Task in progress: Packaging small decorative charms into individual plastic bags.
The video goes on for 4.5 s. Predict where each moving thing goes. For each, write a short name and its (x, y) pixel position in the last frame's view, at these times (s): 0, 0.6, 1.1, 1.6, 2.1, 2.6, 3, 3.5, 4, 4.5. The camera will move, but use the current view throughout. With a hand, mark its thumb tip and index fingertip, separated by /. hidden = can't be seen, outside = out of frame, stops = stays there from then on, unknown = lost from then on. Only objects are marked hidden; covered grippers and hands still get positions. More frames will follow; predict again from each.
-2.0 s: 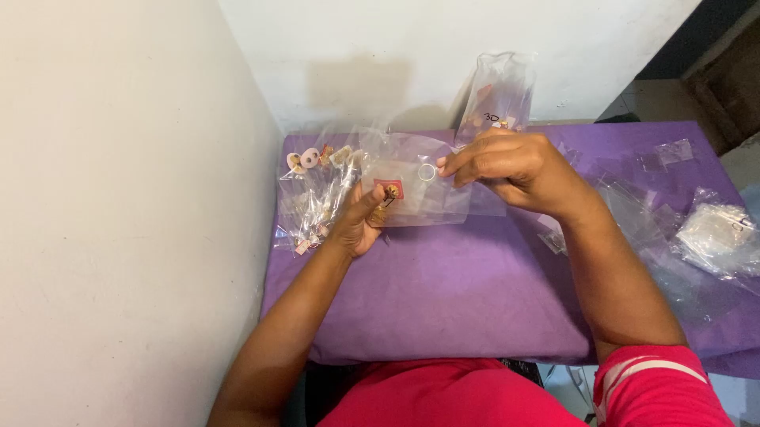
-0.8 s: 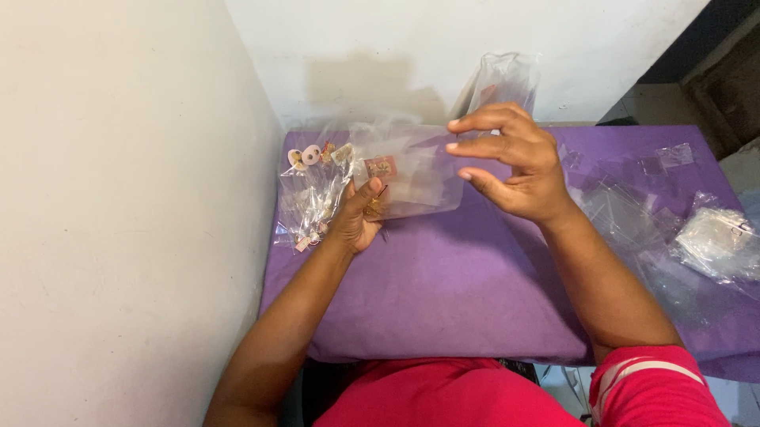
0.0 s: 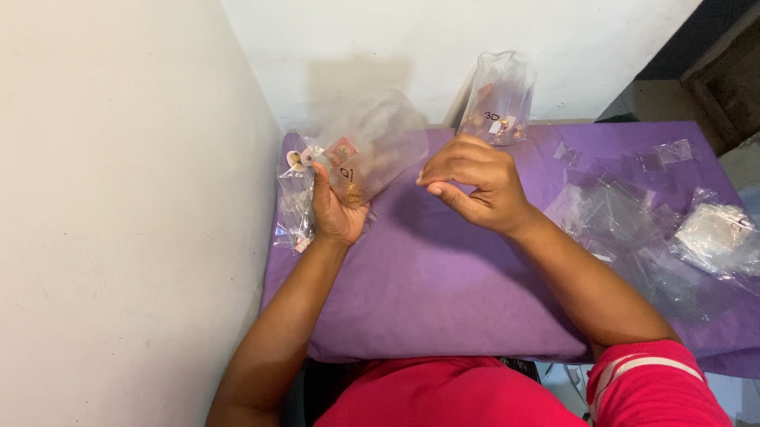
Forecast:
translucent plastic bag marked 10: (368, 152) (363, 151) (373, 145) (393, 164) (401, 173) (405, 177) (404, 180) (409, 187) (414, 197) (387, 173)
small clear packet with gold charm: hidden (363, 231) (428, 146) (465, 130) (451, 143) (423, 155) (407, 158) hidden hidden hidden
left hand: (315, 161)/(344, 140) (321, 163)/(339, 144) (345, 164)/(347, 156) (336, 158)/(360, 141) (339, 168)/(368, 151) (347, 168)/(378, 152) (346, 163)/(379, 146) (354, 165)/(384, 147) (361, 170)/(396, 149) (326, 159)/(352, 143)
right hand: (425, 189)/(418, 187) (368, 235)/(363, 226) (438, 159)/(433, 141) (477, 118)/(481, 113) (452, 155)/(468, 148) (436, 161)/(442, 156) (430, 178)/(427, 148) (427, 164)/(431, 159) (422, 178)/(421, 172) (432, 164)/(421, 137)

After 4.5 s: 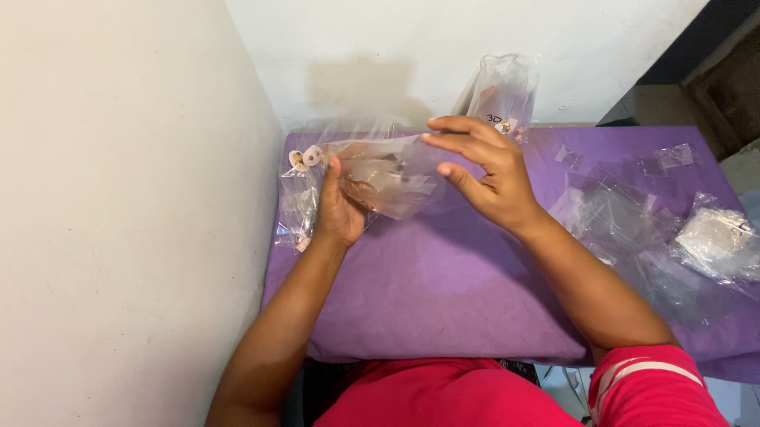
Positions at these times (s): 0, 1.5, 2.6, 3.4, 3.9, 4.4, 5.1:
translucent plastic bag marked 10: (389, 174) (376, 167) (391, 174) (397, 173) (395, 167) (396, 170) (364, 153)
small clear packet with dark ring: hidden (467, 118) (435, 174) (434, 178) (415, 177) (408, 180) hidden
left hand: (329, 160)/(355, 144) (318, 156)/(347, 139) (361, 167)/(369, 144) (380, 171)/(373, 157) (367, 164)/(363, 144) (372, 169)/(369, 143) (320, 162)/(331, 145)
right hand: (436, 165)/(425, 138) (479, 120)/(486, 115) (451, 167)/(454, 151) (452, 166)/(453, 153) (448, 169)/(445, 150) (432, 180)/(430, 171) (424, 162)/(415, 154)

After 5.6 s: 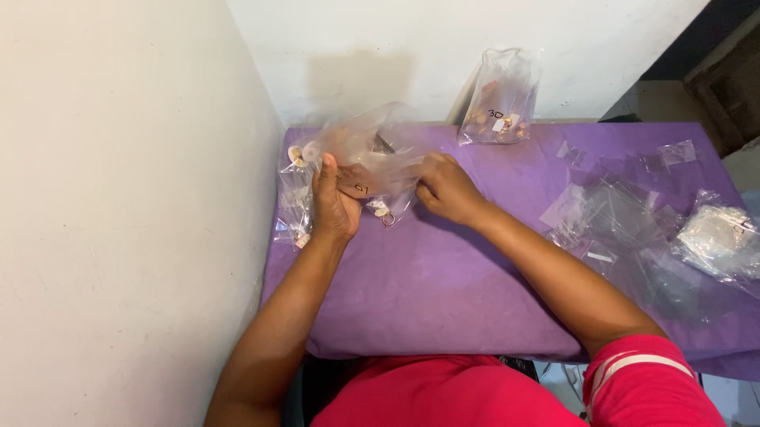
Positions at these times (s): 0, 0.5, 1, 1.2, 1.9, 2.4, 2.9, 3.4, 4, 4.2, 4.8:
translucent plastic bag marked 10: (368, 154) (377, 160) (378, 157) (379, 157) (387, 166) (388, 169) (389, 168) (390, 164) (391, 171) (369, 148) (354, 146)
small clear packet with ring and pale tag: (389, 206) (403, 214) (466, 121) (445, 142) (429, 166) (434, 163) (422, 177) (406, 173) (392, 180) hidden hidden
left hand: (330, 160)/(340, 142) (338, 164)/(347, 150) (336, 161)/(345, 153) (337, 163)/(346, 154) (355, 159)/(359, 146) (380, 172)/(363, 148) (388, 171)/(363, 147) (384, 171)/(361, 149) (391, 177)/(370, 147) (338, 161)/(336, 150) (327, 157)/(331, 153)
right hand: (418, 189)/(409, 180) (417, 204)/(420, 195) (493, 119)/(485, 106) (477, 141)/(465, 124) (452, 157)/(442, 147) (457, 153)/(449, 144) (448, 164)/(436, 150) (440, 170)/(442, 157) (415, 183)/(412, 168) (437, 151)/(431, 147) (398, 193)/(400, 193)

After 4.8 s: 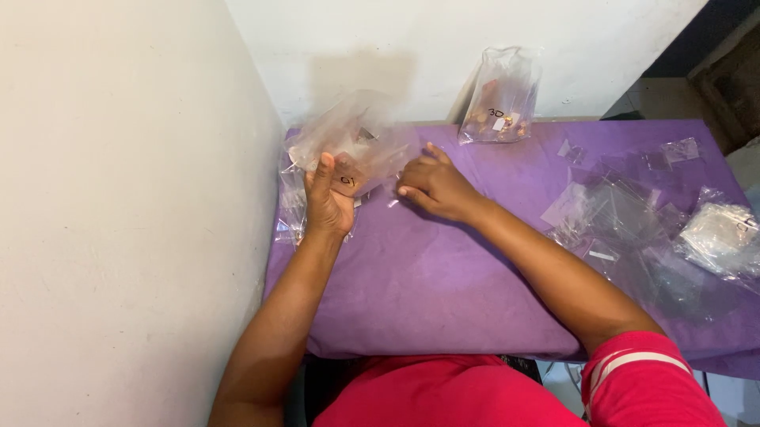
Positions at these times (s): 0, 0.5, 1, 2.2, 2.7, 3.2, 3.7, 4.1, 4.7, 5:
translucent plastic bag marked 10: (354, 145) (364, 149) (385, 155) (391, 163) (391, 164) (388, 162) (390, 164) (388, 159) (345, 138) (351, 140)
small clear packet with chunky gold ring: (401, 190) (429, 216) (476, 131) (443, 155) (435, 165) (413, 174) (400, 186) (388, 189) hidden hidden
small clear packet with gold ring: hidden hidden hidden hidden hidden hidden hidden hidden (374, 197) (403, 217)
left hand: (327, 156)/(331, 152) (333, 157)/(340, 151) (357, 162)/(363, 161) (375, 169)/(369, 157) (376, 168)/(370, 154) (373, 166)/(366, 151) (388, 175)/(372, 154) (374, 168)/(363, 152) (309, 147)/(322, 135) (314, 153)/(325, 140)
right hand: (398, 192)/(400, 191) (416, 206)/(420, 189) (495, 104)/(504, 95) (461, 126)/(472, 118) (448, 137)/(460, 129) (429, 166)/(430, 132) (413, 178)/(420, 172) (414, 177)/(413, 166) (382, 207)/(364, 189) (407, 196)/(396, 174)

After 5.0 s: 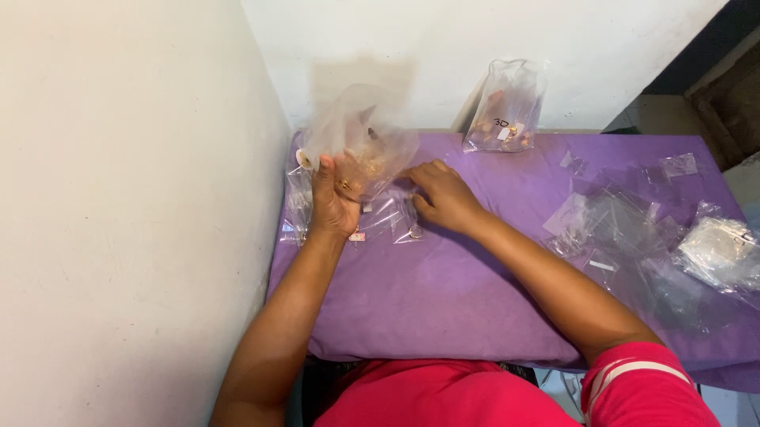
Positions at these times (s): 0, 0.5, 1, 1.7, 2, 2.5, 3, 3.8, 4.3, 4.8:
translucent plastic bag marked 10: (362, 144) (373, 150) (391, 163) (395, 170) (396, 175) (400, 174) (400, 171) (364, 149) (377, 153) (378, 160)
small clear packet with gold ring: (408, 221) (446, 194) (452, 157) (439, 158) (427, 174) (422, 177) (408, 184) hidden hidden hidden
small clear packet with ring and pink tag: (373, 221) (373, 221) (373, 221) (373, 221) (373, 221) (373, 221) (373, 221) (373, 221) (389, 224) (485, 118)
left hand: (326, 155)/(336, 142) (341, 164)/(343, 155) (374, 171)/(355, 154) (386, 175)/(366, 155) (387, 179)/(368, 158) (387, 181)/(369, 163) (399, 173)/(372, 152) (338, 156)/(336, 150) (347, 166)/(347, 154) (357, 161)/(368, 147)
right hand: (413, 200)/(403, 179) (449, 187)/(439, 155) (473, 142)/(479, 116) (460, 147)/(468, 128) (446, 161)/(455, 140) (438, 170)/(447, 151) (433, 178)/(435, 172) (442, 152)/(442, 144) (398, 227)/(398, 214) (513, 106)/(533, 85)

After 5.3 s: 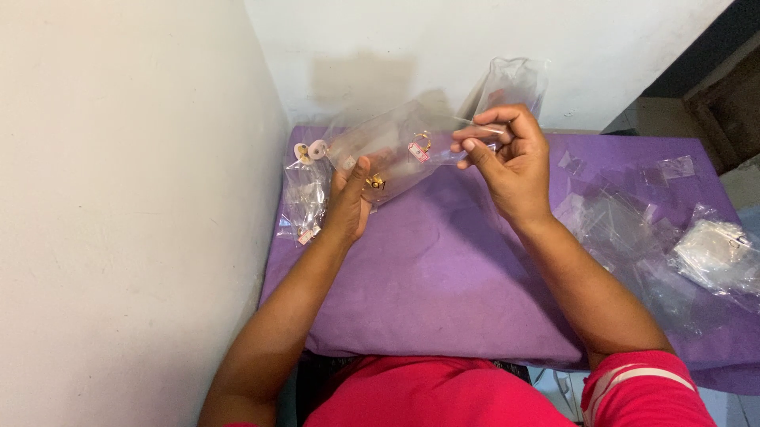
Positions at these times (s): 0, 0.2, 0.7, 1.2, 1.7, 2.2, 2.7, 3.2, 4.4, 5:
translucent plastic bag marked 10: (387, 154) (386, 155) (392, 158) (395, 160) (401, 170) (409, 190) (330, 157) (349, 158) (387, 167) (395, 167)
small clear packet with ring and pink tag: (439, 145) (429, 156) (413, 170) (403, 178) hidden hidden hidden hidden hidden hidden
small clear packet with gold ring: hidden hidden hidden hidden hidden hidden (385, 152) (406, 186) (422, 227) (507, 127)
left hand: (368, 153)/(375, 142) (363, 155)/(367, 145) (383, 168)/(363, 144) (388, 165)/(369, 143) (391, 172)/(379, 151) (366, 162)/(399, 167) (297, 152)/(343, 144) (299, 146)/(339, 140) (346, 155)/(366, 148) (363, 163)/(355, 161)
right hand: (464, 139)/(479, 119) (456, 146)/(468, 125) (432, 167)/(437, 142) (423, 177)/(429, 168) (430, 170)/(427, 154) (444, 193)/(426, 112) (402, 181)/(389, 159) (412, 164)/(406, 151) (411, 219)/(401, 199) (499, 125)/(507, 112)

